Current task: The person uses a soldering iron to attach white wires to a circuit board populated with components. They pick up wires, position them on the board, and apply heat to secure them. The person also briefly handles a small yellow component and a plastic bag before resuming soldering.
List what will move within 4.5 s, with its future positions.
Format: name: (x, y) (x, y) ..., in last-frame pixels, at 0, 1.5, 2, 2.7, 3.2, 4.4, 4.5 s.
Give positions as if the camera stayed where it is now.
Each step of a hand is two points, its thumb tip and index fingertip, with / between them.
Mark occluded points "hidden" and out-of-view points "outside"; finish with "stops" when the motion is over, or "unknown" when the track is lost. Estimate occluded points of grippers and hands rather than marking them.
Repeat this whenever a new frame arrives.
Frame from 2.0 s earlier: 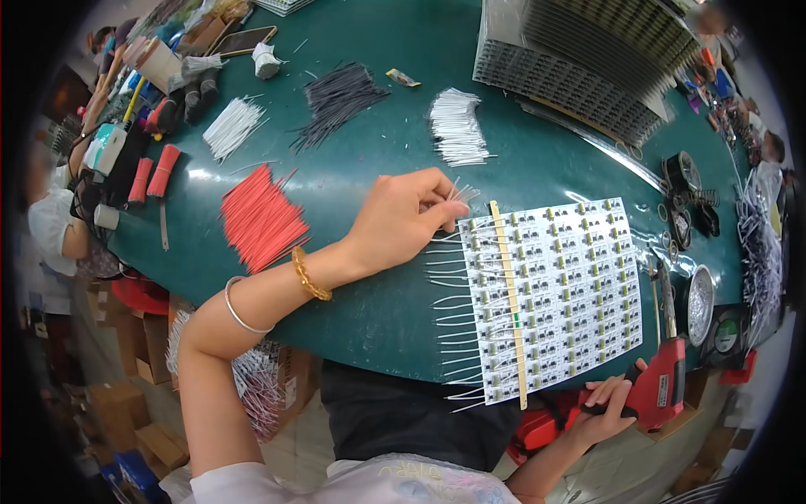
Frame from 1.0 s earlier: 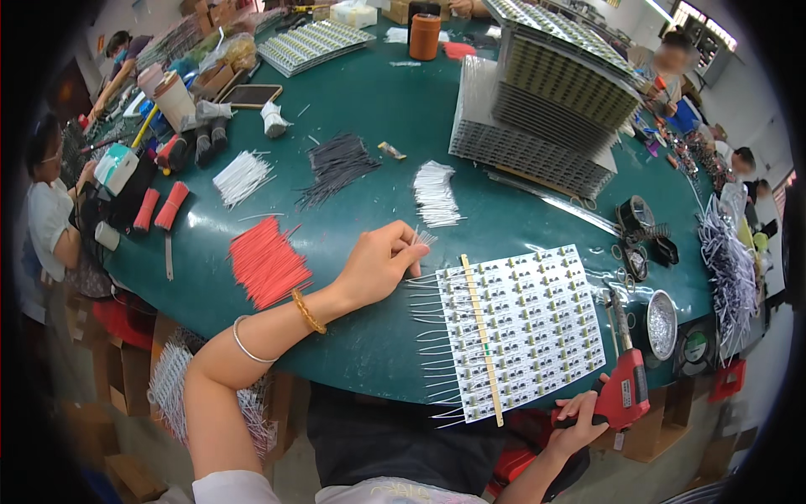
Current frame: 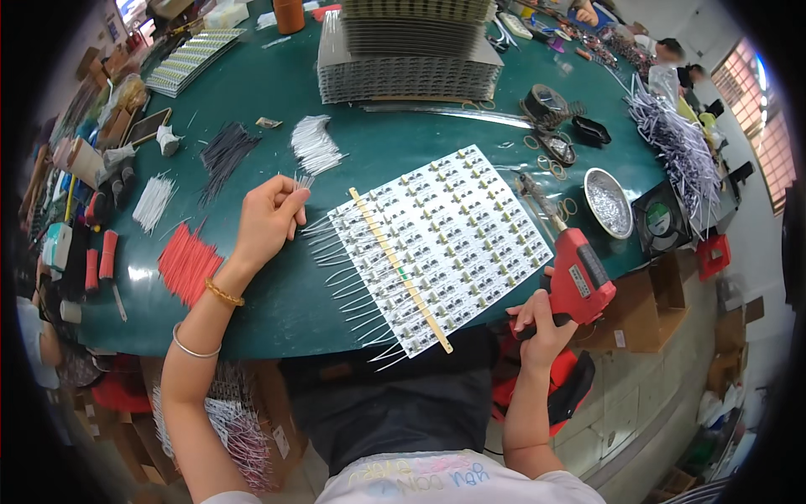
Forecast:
red soldering gun: (577, 272) (589, 270) (589, 376) (565, 408) (566, 403) (565, 411) (567, 412)
small bunch of white wires: (302, 183) (298, 183) (423, 324) (419, 332) (417, 332) (426, 332) (427, 332)
left hand: (304, 190)/(303, 199) (297, 190)/(299, 193) (416, 324)/(413, 324) (421, 331)/(410, 336) (421, 328)/(412, 335) (427, 331)/(418, 337) (427, 331)/(418, 337)
right hand: (541, 290)/(549, 268) (551, 288)/(558, 266) (562, 413)/(557, 363) (560, 456)/(530, 411) (548, 442)/(526, 401) (553, 451)/(526, 414) (555, 453)/(527, 413)

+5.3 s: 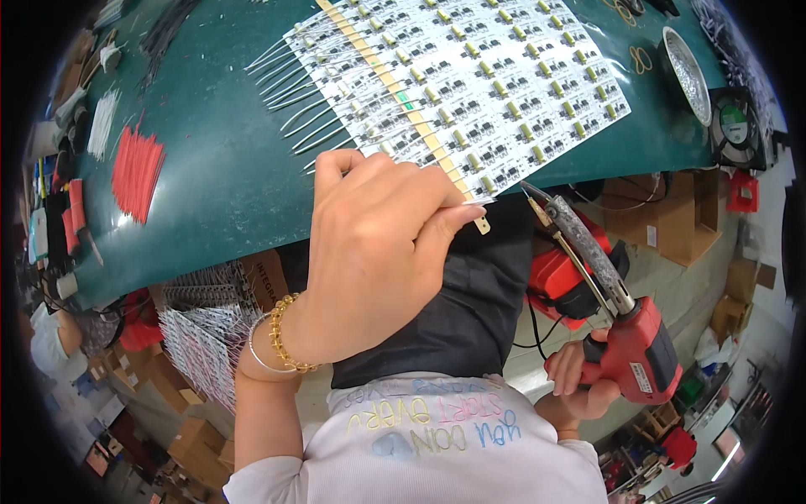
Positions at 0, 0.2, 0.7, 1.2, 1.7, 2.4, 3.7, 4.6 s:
red soldering gun: (636, 343) (623, 349) (611, 346) (633, 337) (709, 253) (673, 178) (640, 178) hidden
small bunch of white wires: (469, 204) (466, 199) (466, 199) (467, 205) (278, 103) (289, 38) (254, 34) (262, 64)
left hand: (456, 207)/(447, 215) (455, 202)/(446, 209) (456, 204)/(450, 212) (455, 206)/(449, 216) (271, 115)/(266, 123) (280, 42)/(281, 49) (249, 40)/(255, 42) (253, 73)/(259, 69)
right hand: (614, 399)/(589, 319) (605, 406)/(582, 328) (587, 400)/(562, 338) (603, 384)/(585, 306) (648, 236)/(679, 210) (636, 174)/(651, 171) (612, 162)/(638, 170) unknown

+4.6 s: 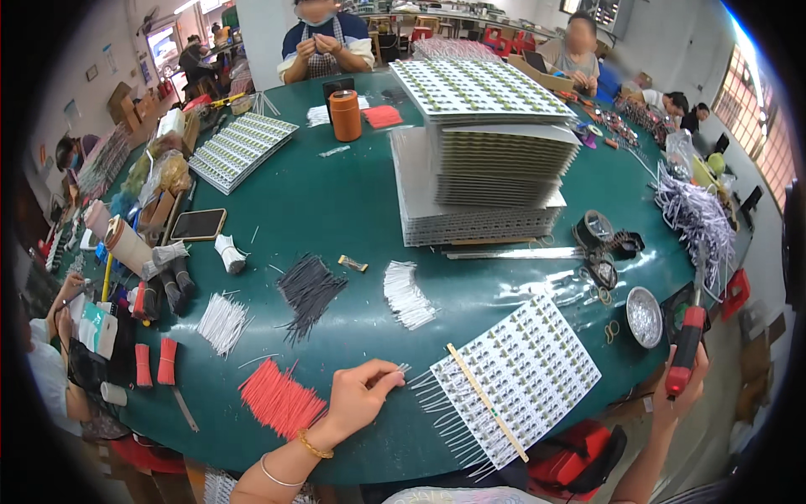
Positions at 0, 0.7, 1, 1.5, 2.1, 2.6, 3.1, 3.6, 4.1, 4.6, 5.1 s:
red soldering gun: (688, 343) (650, 326) (640, 313) (637, 312) (639, 321) stops
small bunch of white wires: (403, 369) (388, 360) (391, 360) (398, 360) (409, 363) (407, 363) (406, 367) (409, 367) (408, 361) (396, 350) (397, 354)
left hand: (398, 375)/(399, 370) (384, 367)/(386, 367) (388, 367)/(389, 366) (395, 367)/(395, 363) (403, 371)/(402, 364) (401, 370)/(401, 365) (400, 373)/(401, 368) (404, 373)/(405, 369) (404, 365)/(402, 363) (388, 356)/(387, 351) (390, 361)/(387, 356)
right hand: (673, 359)/(694, 342) (638, 354)/(663, 318) (635, 342)/(656, 307) (639, 337)/(658, 306) (585, 397)/(600, 361) (564, 278)/(555, 250) (565, 262)/(560, 251) (564, 258)/(559, 251) (569, 235)/(565, 231) (596, 277)/(589, 268) (573, 261)/(569, 254)

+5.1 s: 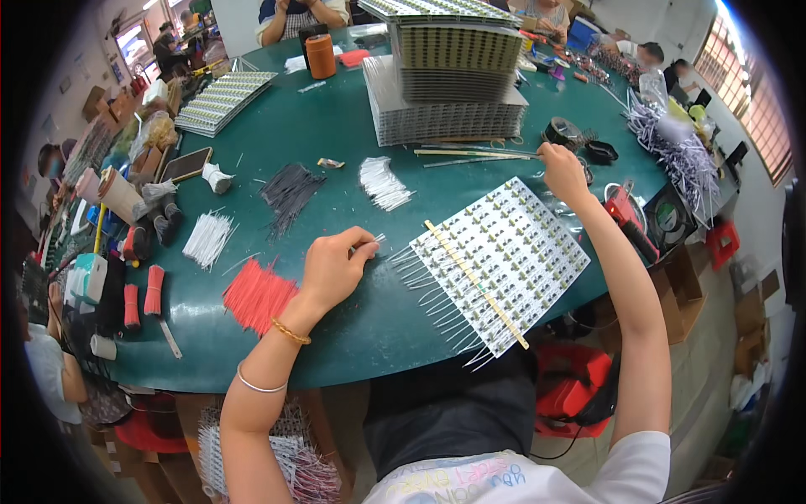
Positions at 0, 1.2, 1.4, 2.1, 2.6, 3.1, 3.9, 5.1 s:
thin silver metal strip: hidden (482, 247) (481, 247) (499, 263) stops
thin silver metal strip: hidden hidden hidden hidden (476, 156) (507, 182) (502, 227) (515, 241)
right hand: (546, 161)/(541, 154) (536, 307)/(534, 297) (533, 305)/(534, 300) (526, 244)/(528, 242) (530, 168)/(530, 165) (567, 230)/(568, 225) (546, 274)/(543, 270) (571, 315)/(570, 307)

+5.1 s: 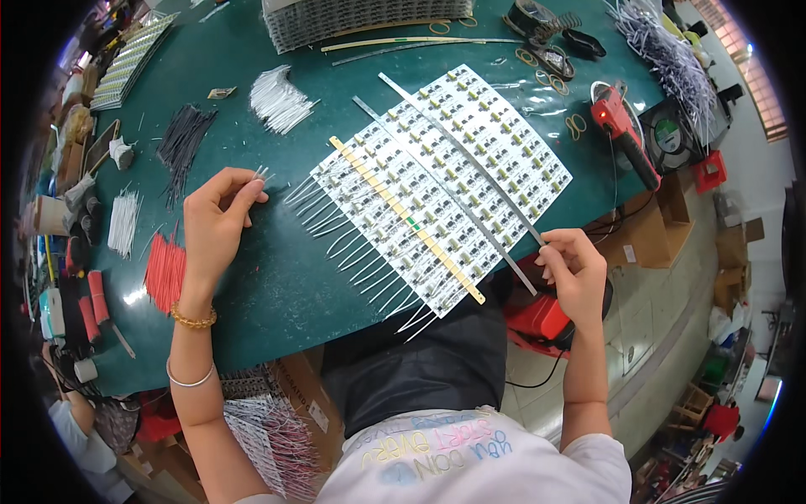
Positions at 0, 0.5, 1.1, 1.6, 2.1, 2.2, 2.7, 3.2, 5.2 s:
thin silver metal strip: (416, 45) (416, 45) (414, 53) (482, 76) (495, 130) (494, 128) (510, 150) stops
right hand: (545, 249)/(545, 239) (594, 235)/(591, 223) (500, 47)/(498, 38) (573, 160)/(570, 152) (559, 211)/(565, 200) (558, 210)/(564, 199) unknown

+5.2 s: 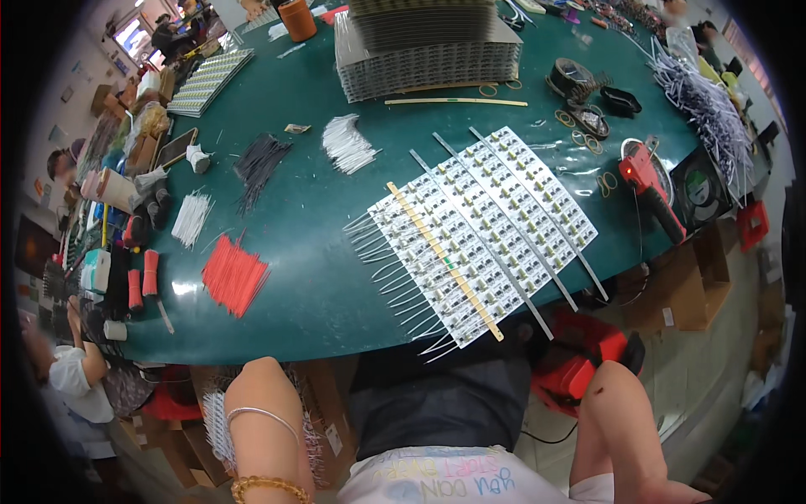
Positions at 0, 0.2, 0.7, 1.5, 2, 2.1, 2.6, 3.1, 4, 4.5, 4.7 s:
small yellow plastic packet: (297, 129) (297, 129) (297, 129) (297, 129) (297, 129) (294, 132) (303, 115) (403, 250) (446, 258) (475, 290) (489, 305)

